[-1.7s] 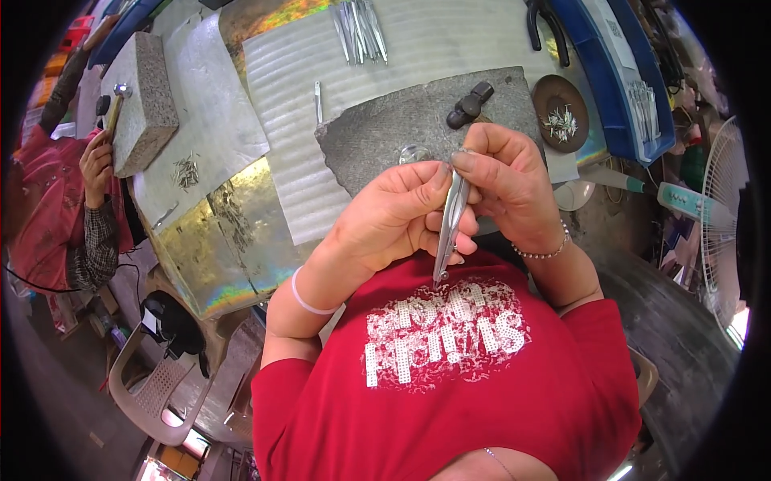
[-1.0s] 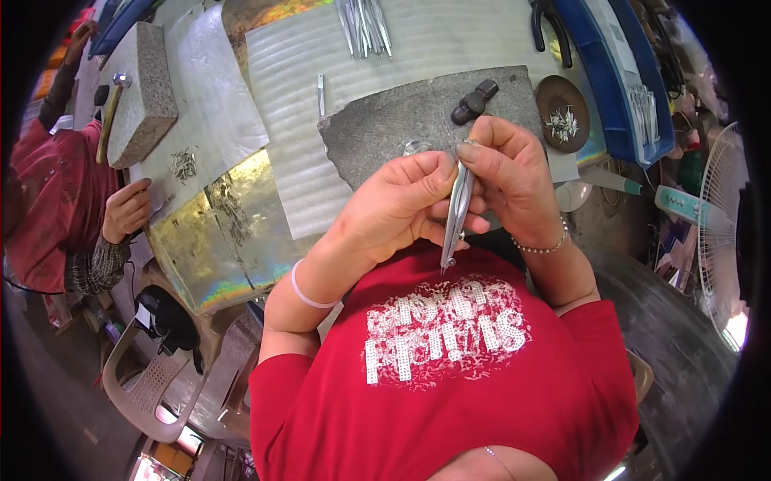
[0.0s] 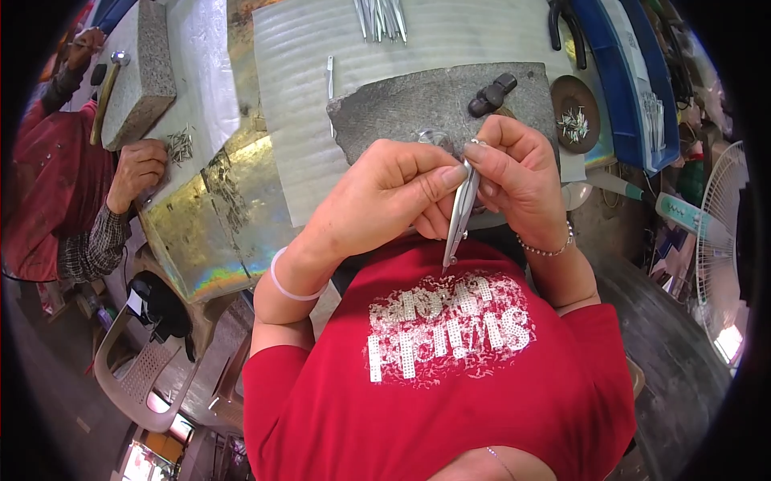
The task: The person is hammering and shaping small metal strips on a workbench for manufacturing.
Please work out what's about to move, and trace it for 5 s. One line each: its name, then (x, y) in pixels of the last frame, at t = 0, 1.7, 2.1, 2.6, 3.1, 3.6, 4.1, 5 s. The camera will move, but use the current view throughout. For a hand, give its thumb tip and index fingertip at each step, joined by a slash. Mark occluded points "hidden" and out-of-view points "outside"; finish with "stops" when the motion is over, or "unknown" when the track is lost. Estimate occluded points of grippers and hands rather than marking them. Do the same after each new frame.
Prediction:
flat tapered metal tweezer strip: (457, 216) (491, 230) (490, 221) (473, 176) (480, 164) (472, 233) (466, 249) (469, 268)
metal tweezer strip with pin: (467, 210) (494, 223) (492, 215) (524, 33) (494, 19) stops
left hand: (461, 168)/(466, 191) (503, 185)/(495, 206) (499, 182)/(492, 197) (453, 151)/(470, 156) (459, 157)/(465, 145) (444, 242)/(459, 214) (447, 259)/(446, 253) (456, 271)/(449, 268)
right hand: (472, 147)/(480, 159) (504, 158)/(513, 175) (501, 149)/(508, 165) outside (497, 202)/(488, 166) (485, 249)/(486, 238) (470, 272)/(489, 258) (465, 277)/(484, 269)

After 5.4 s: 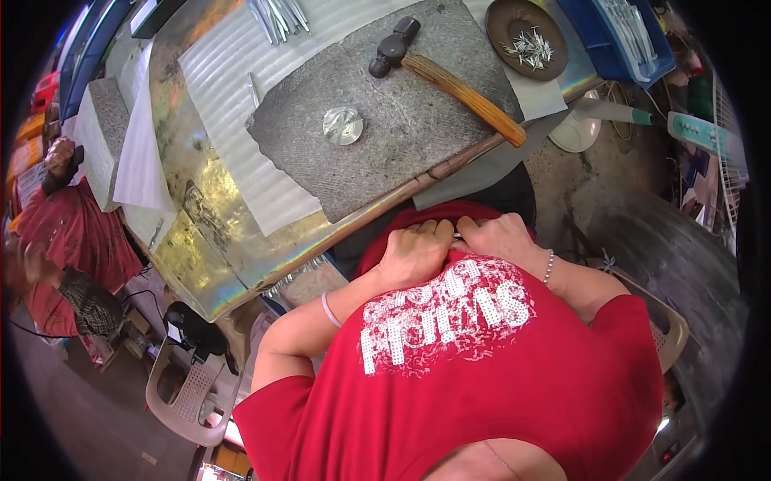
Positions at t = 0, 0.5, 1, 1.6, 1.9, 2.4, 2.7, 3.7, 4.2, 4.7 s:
ball-peen hammer with wooden handle: (441, 77) (441, 77) (441, 77) (441, 77) (441, 77) (441, 77) (438, 71) (447, 93) (442, 94) (398, 182)
flat tapered metal tweezer strip: (457, 237) (459, 231) (458, 237) (452, 241) (461, 226) (397, 187) (274, 158) (287, 141) (294, 143) (364, 150)
left hand: (443, 241)/(437, 239) (447, 241)/(440, 234) (450, 243)/(440, 236) (443, 248)/(436, 240) (454, 235)/(447, 228) (383, 184)/(409, 176) (267, 158)/(292, 147) (330, 143)/(333, 130) (335, 142)/(337, 137) (366, 159)/(359, 125)
right hand: (452, 246)/(473, 234) (455, 241)/(477, 230) (454, 247)/(474, 234) (449, 248)/(473, 241) (465, 238)/(483, 229) (437, 208)/(435, 190) (465, 94)/(452, 52) (428, 117)/(425, 91) (427, 115)/(424, 95) (366, 193)/(332, 134)

